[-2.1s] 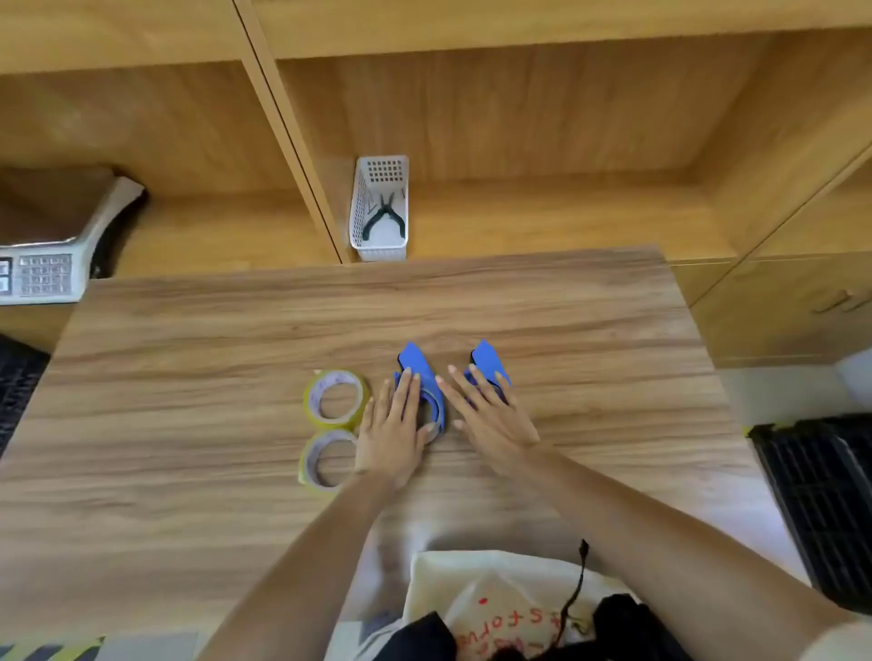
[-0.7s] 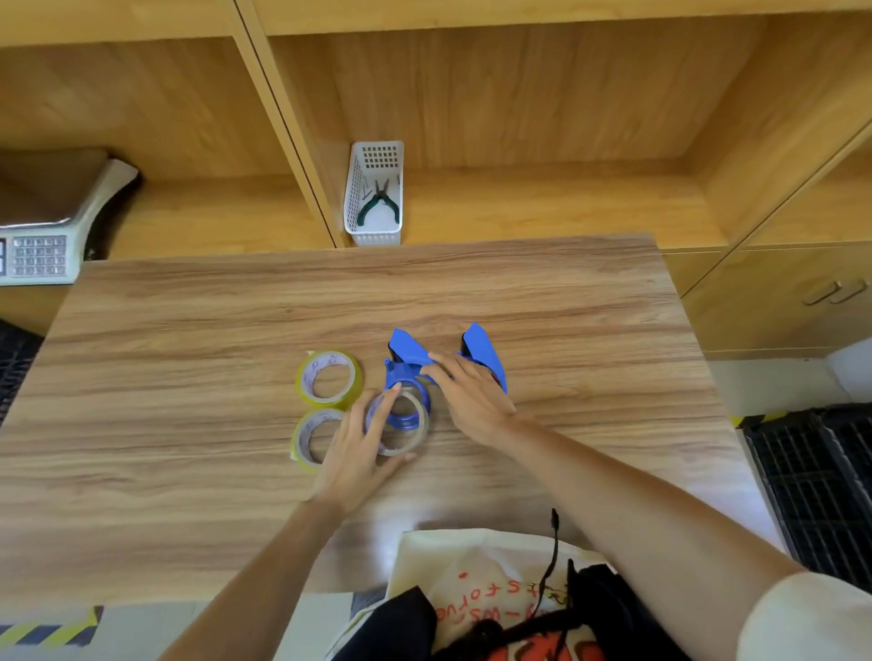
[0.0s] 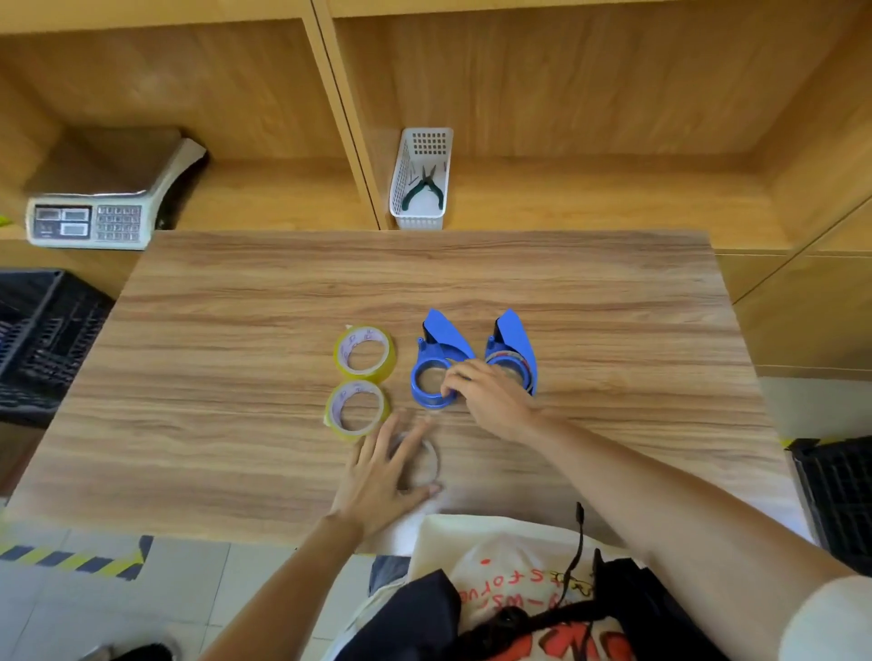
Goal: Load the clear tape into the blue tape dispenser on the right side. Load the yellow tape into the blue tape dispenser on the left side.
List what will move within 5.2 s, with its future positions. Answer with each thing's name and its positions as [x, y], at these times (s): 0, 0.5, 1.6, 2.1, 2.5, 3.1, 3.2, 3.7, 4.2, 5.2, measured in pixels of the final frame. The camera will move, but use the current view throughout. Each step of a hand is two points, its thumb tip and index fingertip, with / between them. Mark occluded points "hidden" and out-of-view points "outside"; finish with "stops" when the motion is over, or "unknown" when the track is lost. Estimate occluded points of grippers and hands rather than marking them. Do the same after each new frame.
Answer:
yellow tape roll: [357, 408] [357, 408] [357, 408] [357, 408] [357, 408] [357, 409] [359, 412] [424, 356] [439, 376] [441, 377]
nearly empty clear tape roll: [508, 372] [508, 372] [503, 364] [407, 453] [403, 458] stops
left hand: [438, 486]/[422, 416] [523, 383]/[498, 326] [518, 391]/[511, 322] [424, 485]/[411, 422] [428, 489]/[405, 423] [344, 458]/[361, 428] [348, 456]/[362, 435] [412, 377]/[412, 370] [428, 409]/[426, 396] [361, 366]/[371, 351]
right hand: [474, 395]/[448, 394] [521, 381]/[533, 331] [540, 363]/[533, 335] [477, 414]/[453, 397] [478, 435]/[448, 411] [491, 429]/[462, 406] [492, 419]/[466, 399] [489, 360]/[477, 353] [471, 355]/[462, 338] [515, 352]/[491, 334]

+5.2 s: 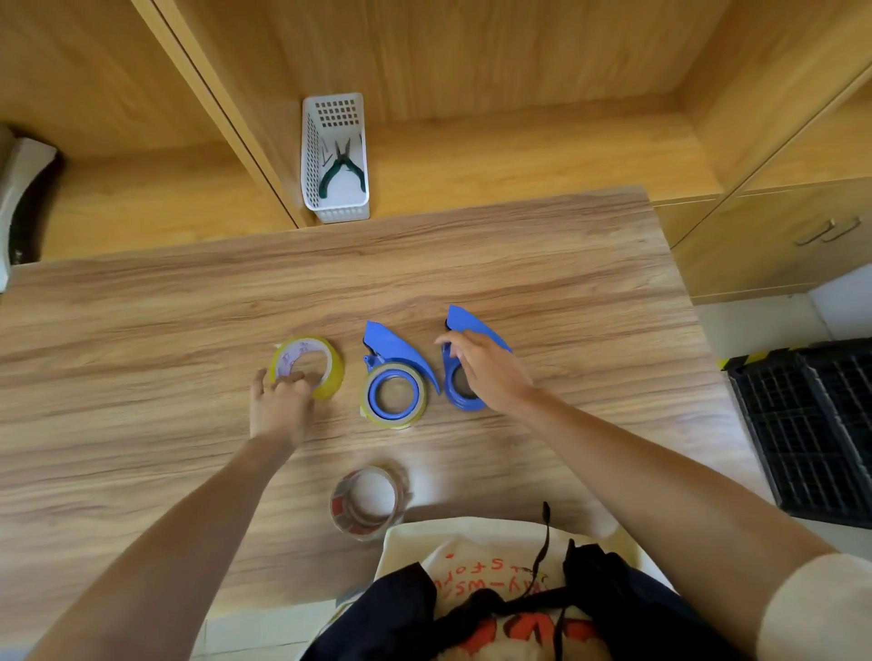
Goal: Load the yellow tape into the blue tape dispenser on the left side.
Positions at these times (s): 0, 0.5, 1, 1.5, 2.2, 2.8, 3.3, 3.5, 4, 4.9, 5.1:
blue tape dispenser: [395, 365] [395, 365] [395, 365] [395, 365] [395, 365] [401, 362] [395, 367] [395, 366] [413, 340] [425, 335] [426, 348]
blue tape dispenser: [466, 353] [474, 359] [490, 352] [493, 347] [498, 350] [494, 369] [488, 401] stops
yellow tape roll: [395, 395] [395, 395] [395, 395] [395, 395] [395, 395] [406, 398] [398, 393] [399, 388] [411, 366] [428, 369] [424, 375]
yellow tape roll: [305, 368] [400, 330] [481, 376] [485, 373] [488, 377] [487, 393] [487, 403] stops
left hand: [305, 397]/[314, 377] [406, 366]/[398, 355] [467, 429]/[472, 410] [488, 414]/[481, 387] [478, 409]/[474, 396] [425, 385]/[414, 350] [372, 390]/[357, 396] [374, 386]/[358, 394] [393, 359]/[371, 351] [451, 398]/[454, 362] [444, 393]/[447, 373]
right hand: [471, 357]/[442, 341] [515, 356]/[483, 341] [538, 363]/[514, 354] [534, 355]/[508, 343] [515, 362]/[517, 324] [471, 366]/[453, 328] [438, 381]/[437, 372] [432, 379]/[431, 373] [422, 365]/[439, 362] [440, 375]/[434, 362] [452, 350]/[457, 370]

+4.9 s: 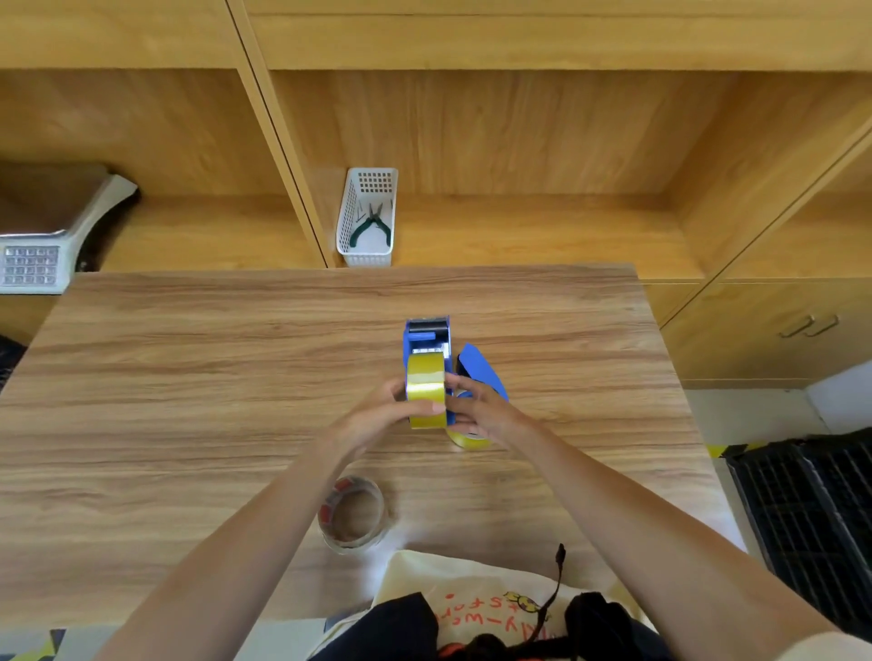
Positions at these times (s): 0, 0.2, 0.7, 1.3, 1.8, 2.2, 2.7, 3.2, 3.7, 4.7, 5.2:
blue tape dispenser: [428, 352] [427, 359] [417, 361] [434, 371] [431, 383] [428, 387] [427, 384] [430, 385] [435, 387] [432, 389] [439, 384]
yellow tape roll: [426, 390] [422, 392] [419, 394] [426, 390] [431, 413] [427, 420] [427, 420] [427, 421] [432, 424] [428, 424] [437, 422]
left hand: [444, 408]/[450, 382] [438, 405]/[443, 391] [438, 393]/[431, 407] [428, 373]/[448, 398] [449, 385]/[452, 406] [448, 375]/[452, 400] [441, 385]/[451, 405] [438, 403]/[451, 411] [444, 424]/[456, 413] [438, 439]/[445, 417] [440, 456]/[450, 424]
right hand: [436, 396]/[432, 386] [450, 372]/[453, 394] [428, 363]/[431, 362] [438, 348]/[442, 356] [434, 365]/[443, 372] [446, 372]/[449, 377] [445, 373]/[450, 376] [450, 361]/[454, 366] [460, 346]/[462, 354] [441, 352]/[444, 351] [447, 329]/[451, 334]

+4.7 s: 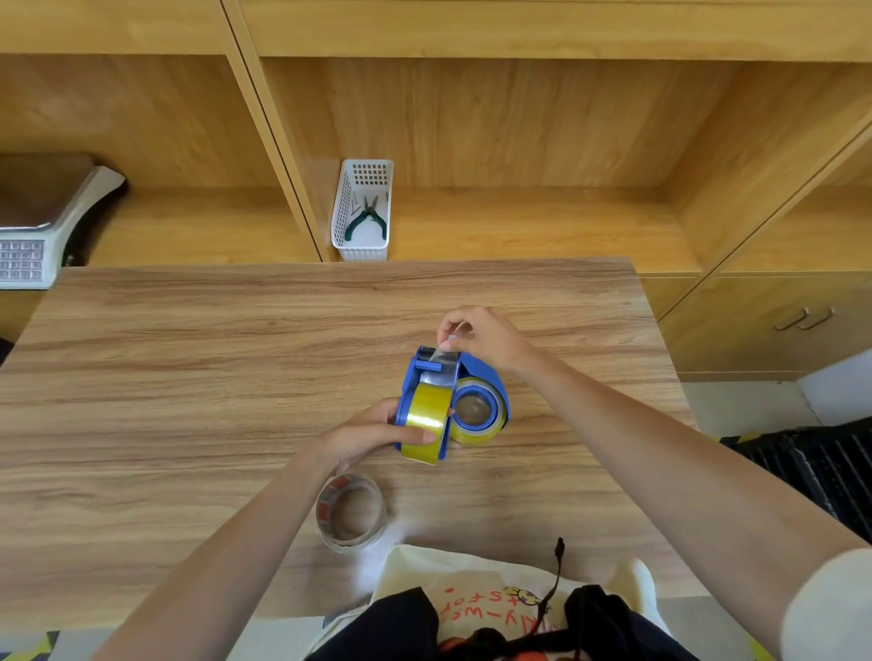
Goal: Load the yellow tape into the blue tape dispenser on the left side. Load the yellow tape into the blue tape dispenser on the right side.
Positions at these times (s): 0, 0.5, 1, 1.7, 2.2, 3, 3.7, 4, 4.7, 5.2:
blue tape dispenser: [431, 386] [438, 381] [442, 379] [438, 382] [429, 373] [412, 362] [404, 374] [393, 383] [381, 379] [382, 382]
yellow tape roll: [426, 421] [435, 419] [440, 419] [433, 425] [419, 417] [392, 389] [384, 398] [371, 398] [364, 391] [369, 398]
left hand: [437, 437]/[444, 414] [440, 453]/[449, 421] [444, 401]/[455, 408] [445, 406]/[462, 409] [425, 416]/[450, 404] [374, 358]/[393, 366] [392, 385]/[374, 388] [381, 388]/[365, 380] [372, 393]/[357, 390] [367, 390]/[363, 363]
right hand: [440, 348]/[443, 347] [446, 325]/[450, 330] [449, 313]/[453, 315] [447, 308]/[451, 309] [451, 329]/[448, 328] [424, 334]/[412, 345] [419, 334]/[420, 351] [423, 350]/[420, 347] [388, 367]/[400, 355] [406, 376]/[408, 349]

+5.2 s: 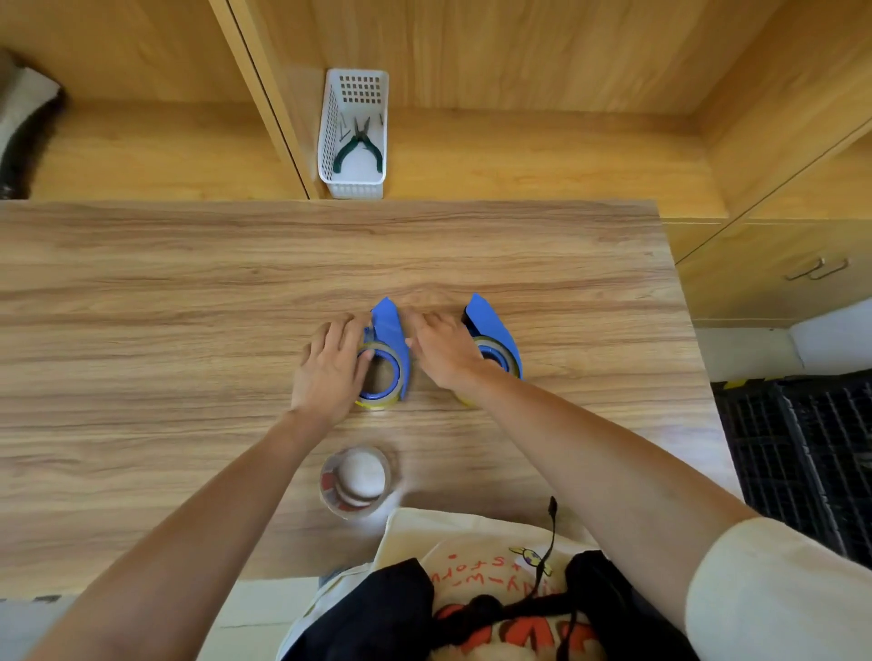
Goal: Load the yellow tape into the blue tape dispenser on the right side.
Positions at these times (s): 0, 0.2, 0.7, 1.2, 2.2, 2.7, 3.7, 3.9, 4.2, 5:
blue tape dispenser: [386, 346] [400, 349] stops
blue tape dispenser: [492, 339] [492, 339] [480, 342] [480, 343] [453, 316] [445, 322] [466, 322] [456, 329] [473, 329] [470, 331]
yellow tape roll: [377, 375] [389, 391] stops
yellow tape roll: [486, 371] [486, 371] [481, 374] [481, 374] [437, 348] [431, 356] [460, 354] [450, 364] [464, 366] [452, 368]
left hand: [369, 353]/[363, 323] [400, 360]/[404, 330] [422, 379]/[423, 356] [429, 378]/[432, 362] [423, 322]/[436, 329] [433, 319]/[419, 343] [466, 341]/[459, 338] [466, 313]/[463, 336] [473, 367]/[477, 350] [470, 328]/[477, 352]
right hand: [411, 337]/[411, 306] [439, 346]/[432, 300] [493, 367]/[489, 308] [508, 366]/[498, 296] [469, 300]/[480, 281] [450, 315]/[457, 313] [494, 304]/[488, 295] [487, 302]/[481, 291] [511, 287]/[504, 287] [519, 263]/[509, 252]

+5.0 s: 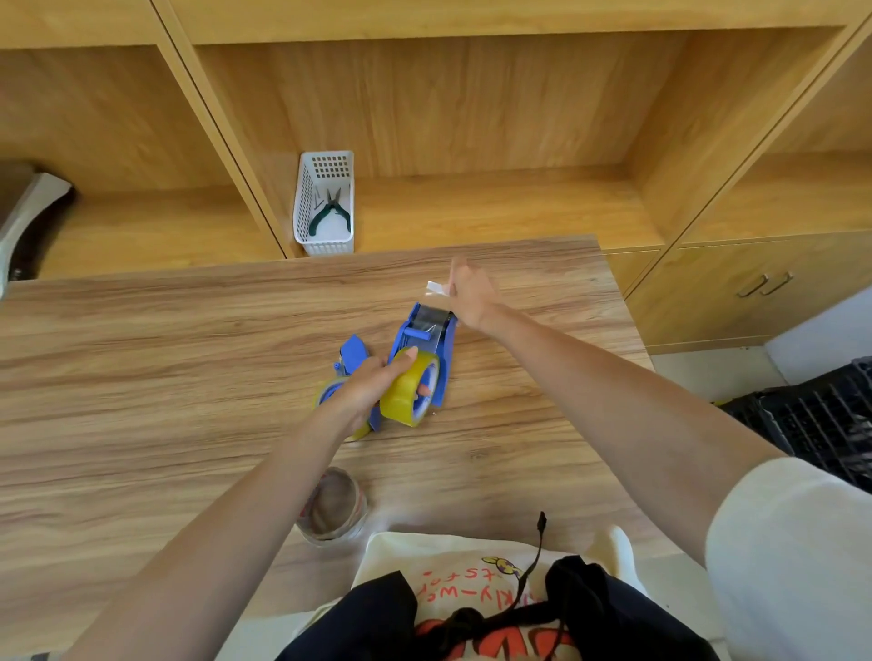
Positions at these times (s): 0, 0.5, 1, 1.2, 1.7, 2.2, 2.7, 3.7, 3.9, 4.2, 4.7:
blue tape dispenser: [424, 352] [429, 350] [423, 348] [425, 348] [415, 339] [422, 337] [443, 362] [433, 373] stops
yellow tape roll: [410, 387] [404, 384] [400, 380] [401, 380] [398, 373] [413, 362] [443, 390] [436, 400] stops
left hand: [421, 347]/[431, 370] [392, 345]/[414, 367] [397, 338]/[407, 361] [401, 336]/[409, 360] [393, 329]/[402, 353] [394, 339]/[414, 345] [404, 431]/[415, 393] [414, 427]/[414, 380] stops
right hand: [464, 290]/[455, 282] [461, 306]/[464, 299] [457, 326]/[453, 317] [461, 332]/[453, 320] [445, 312]/[440, 311] [423, 360]/[424, 318] [453, 375]/[454, 328] [459, 382]/[452, 340] [458, 383]/[452, 339] [452, 385]/[451, 341] [444, 387]/[451, 345]

